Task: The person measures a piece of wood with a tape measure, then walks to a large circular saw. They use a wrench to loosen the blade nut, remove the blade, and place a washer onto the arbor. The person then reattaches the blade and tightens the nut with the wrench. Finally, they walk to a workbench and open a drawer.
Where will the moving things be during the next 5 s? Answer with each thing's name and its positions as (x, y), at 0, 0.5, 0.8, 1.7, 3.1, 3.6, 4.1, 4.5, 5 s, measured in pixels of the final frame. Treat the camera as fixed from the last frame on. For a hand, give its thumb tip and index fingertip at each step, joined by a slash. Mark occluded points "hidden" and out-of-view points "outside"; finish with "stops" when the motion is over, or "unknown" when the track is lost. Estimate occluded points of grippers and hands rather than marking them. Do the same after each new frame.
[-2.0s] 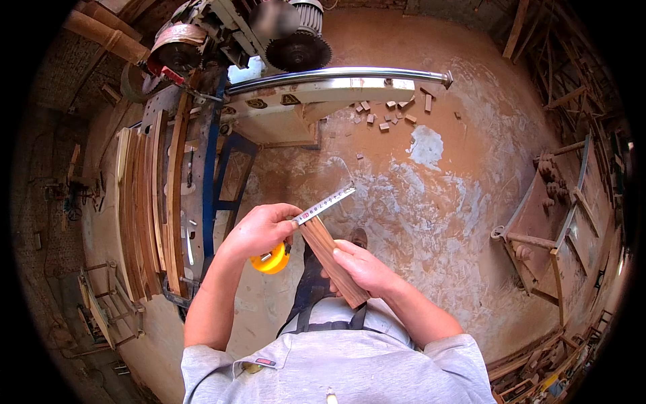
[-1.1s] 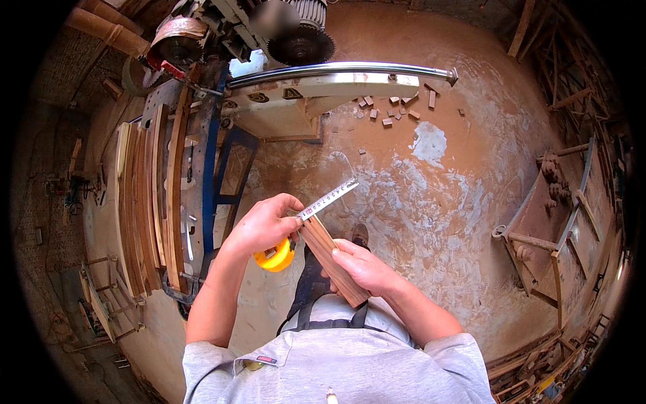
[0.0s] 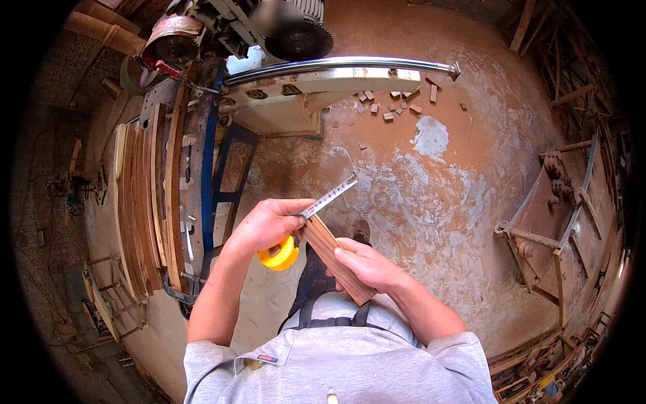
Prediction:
short notched wood piece: (338, 260) (338, 256) (338, 254) (340, 249) (336, 241) (335, 247) stops
left hand: (304, 220)/(315, 206) (307, 217)/(315, 201) (306, 215)/(316, 199) (304, 210)/(316, 197) (287, 207)/(291, 210) (286, 215)/(289, 217) stops
right hand: (335, 250)/(325, 252) (336, 247)/(326, 248) (337, 245)/(326, 247) (337, 239)/(327, 243) (338, 235)/(328, 216) (335, 240)/(325, 222) unknown

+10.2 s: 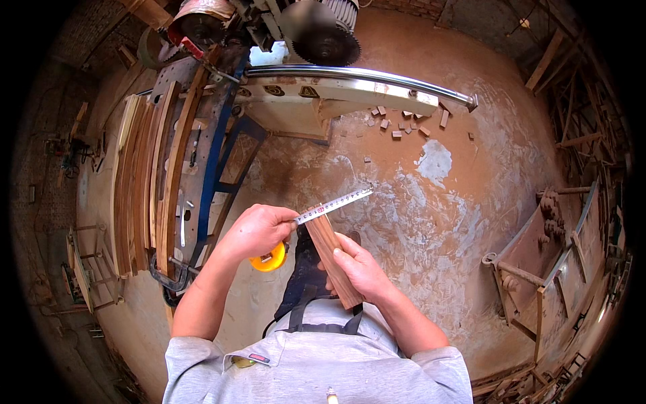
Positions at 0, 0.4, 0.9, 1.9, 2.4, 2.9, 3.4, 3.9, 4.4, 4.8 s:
yellow tape measure: (268, 258) (267, 258) (267, 257) (266, 251) (263, 243) (268, 253) (263, 255) (275, 261) stops
short notched wood piece: (332, 259) (332, 258) (331, 258) (334, 252) (336, 248) (337, 248) (337, 252) (344, 256) stops
left hand: (291, 225)/(297, 223) (290, 226)/(296, 224) (289, 225)/(295, 222) (289, 218)/(296, 216) (284, 208)/(290, 207) (292, 221)/(299, 218) (284, 220)/(292, 218) (298, 225)/(306, 222) (304, 229)/(310, 225) (304, 229)/(310, 223)
right hand: (334, 253)/(326, 235) (334, 252)/(325, 235) (333, 252)/(325, 235) (338, 247)/(328, 232) (342, 244)/(331, 230) (341, 243)/(333, 239) (343, 240)/(336, 233) (359, 240)/(335, 240) (359, 249)/(334, 249) (359, 249)/(332, 246)

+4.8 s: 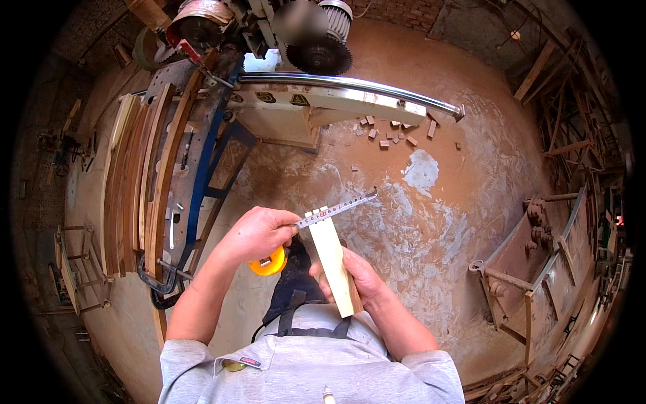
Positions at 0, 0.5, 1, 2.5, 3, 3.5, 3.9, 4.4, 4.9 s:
short notched wood piece: (333, 263) (332, 256) (333, 252) (336, 244) (335, 243) (334, 244) (335, 244) (333, 244) (316, 246)
right hand: (347, 251)/(320, 249) (346, 248)/(319, 249) (343, 245)/(319, 246) (344, 240)/(320, 240) (343, 240)/(319, 240) (343, 241)/(318, 241) (343, 240)/(320, 241) (342, 240)/(317, 240) (336, 242)/(317, 246)

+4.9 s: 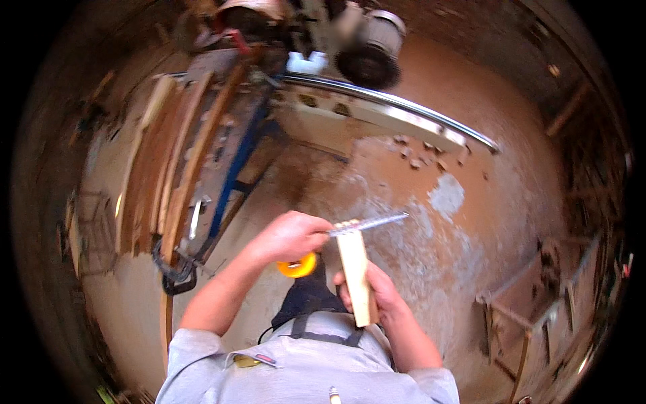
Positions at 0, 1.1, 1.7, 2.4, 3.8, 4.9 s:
yellow tape measure: (297, 266) (190, 242) (179, 220) (165, 231) stops
short notched wood piece: (356, 274) (200, 183) (186, 164) (175, 180) stops
left hand: (324, 238)/(329, 233) (171, 223)/(179, 225) (166, 209)/(161, 208) (117, 374)/(135, 370) outside outside
right hand: (365, 264)/(344, 263) (208, 179)/(217, 174) (188, 159)/(201, 154) (220, 279)/(227, 280) outside (153, 390)/(155, 385)

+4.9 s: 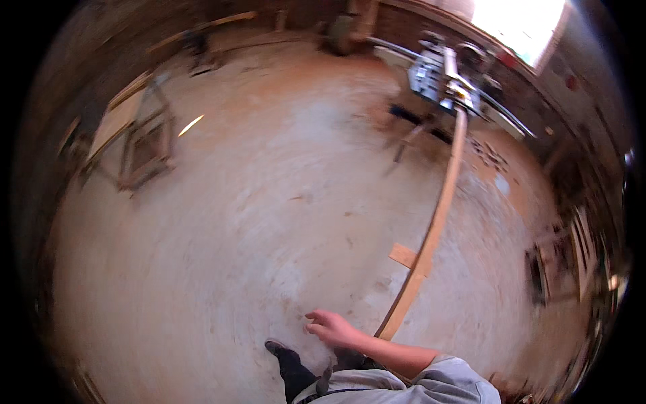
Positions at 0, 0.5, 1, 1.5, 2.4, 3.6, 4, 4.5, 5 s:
silver open-end wrench: (422, 72) (422, 72) (422, 72) (422, 72) (428, 79) (389, 68) (373, 51) (374, 42) (358, 38)
cigarette: hidden hidden hidden hidden hidden (362, 6) outside outside outside
left hand: outside (190, 258)/(195, 258) (192, 226)/(193, 233) (227, 123)/(228, 128) (281, 81)/(282, 83) (359, 6)/(363, 7) outside outside outside
right hand: (306, 325)/(306, 316) (281, 298)/(287, 292) (300, 154)/(305, 157) (369, 81)/(377, 83) (426, 87)/(427, 91) (390, 77)/(384, 77) (371, 59)/(369, 59) (371, 48)/(370, 49) (355, 44)/(354, 44)

